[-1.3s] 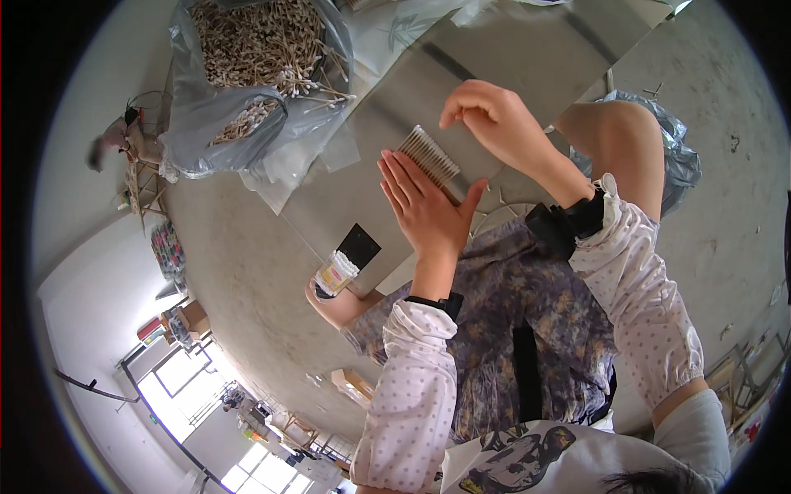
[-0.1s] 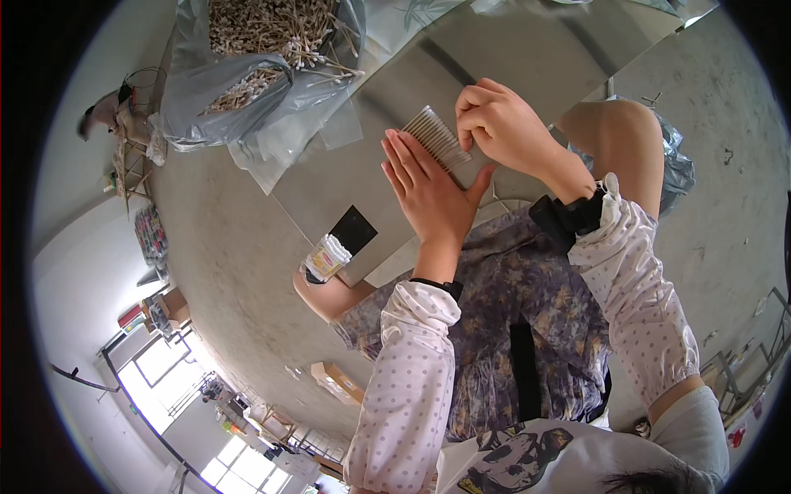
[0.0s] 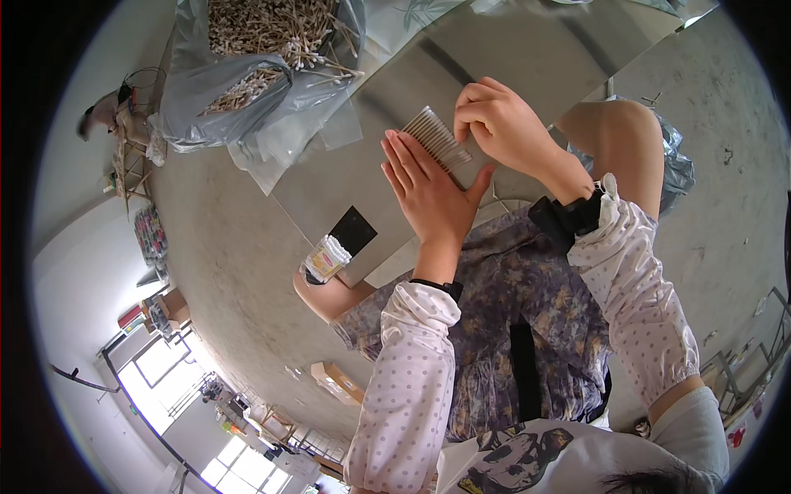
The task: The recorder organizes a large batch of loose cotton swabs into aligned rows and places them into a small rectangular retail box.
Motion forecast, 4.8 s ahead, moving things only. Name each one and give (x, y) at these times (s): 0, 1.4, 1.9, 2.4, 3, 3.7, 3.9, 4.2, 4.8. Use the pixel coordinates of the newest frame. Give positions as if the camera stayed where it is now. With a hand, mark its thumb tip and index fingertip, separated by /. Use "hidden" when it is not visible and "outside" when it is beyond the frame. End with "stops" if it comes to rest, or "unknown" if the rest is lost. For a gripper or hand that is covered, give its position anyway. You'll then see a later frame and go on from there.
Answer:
row of cotton swabs: hidden hidden hidden hidden (445, 156) (425, 162) (429, 165) (391, 200) (374, 213)
small bunch of cotton swabs: hidden (425, 119) (425, 119) (427, 120) (440, 88) (450, 74) stops

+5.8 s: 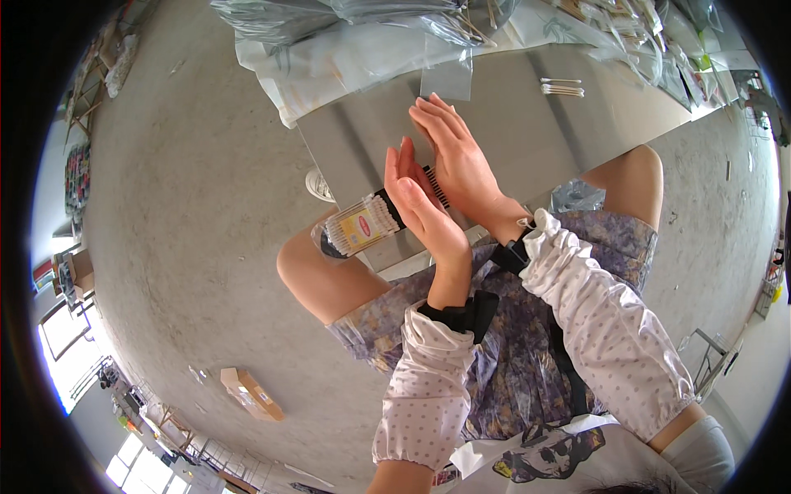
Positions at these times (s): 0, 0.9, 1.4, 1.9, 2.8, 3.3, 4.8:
row of cotton swabs: (436, 188) (427, 189) (411, 198) (401, 202) hidden hidden hidden
clear swab packet with yellow label: (361, 226) (361, 226) (361, 226) (372, 217) (374, 217) hidden (532, 163)
left hand: (393, 181)/(390, 147) (384, 200)/(378, 164) (307, 211)/(312, 206) (332, 190)/(352, 208) (366, 212)/(346, 199) (386, 232)/(370, 198) (499, 151)/(493, 146)
right hand: (428, 143)/(414, 112) (424, 150)/(410, 113) (410, 156)/(396, 120) (400, 159)/(385, 126) (425, 136)/(397, 129) (360, 213)/(346, 178) (528, 151)/(503, 140)

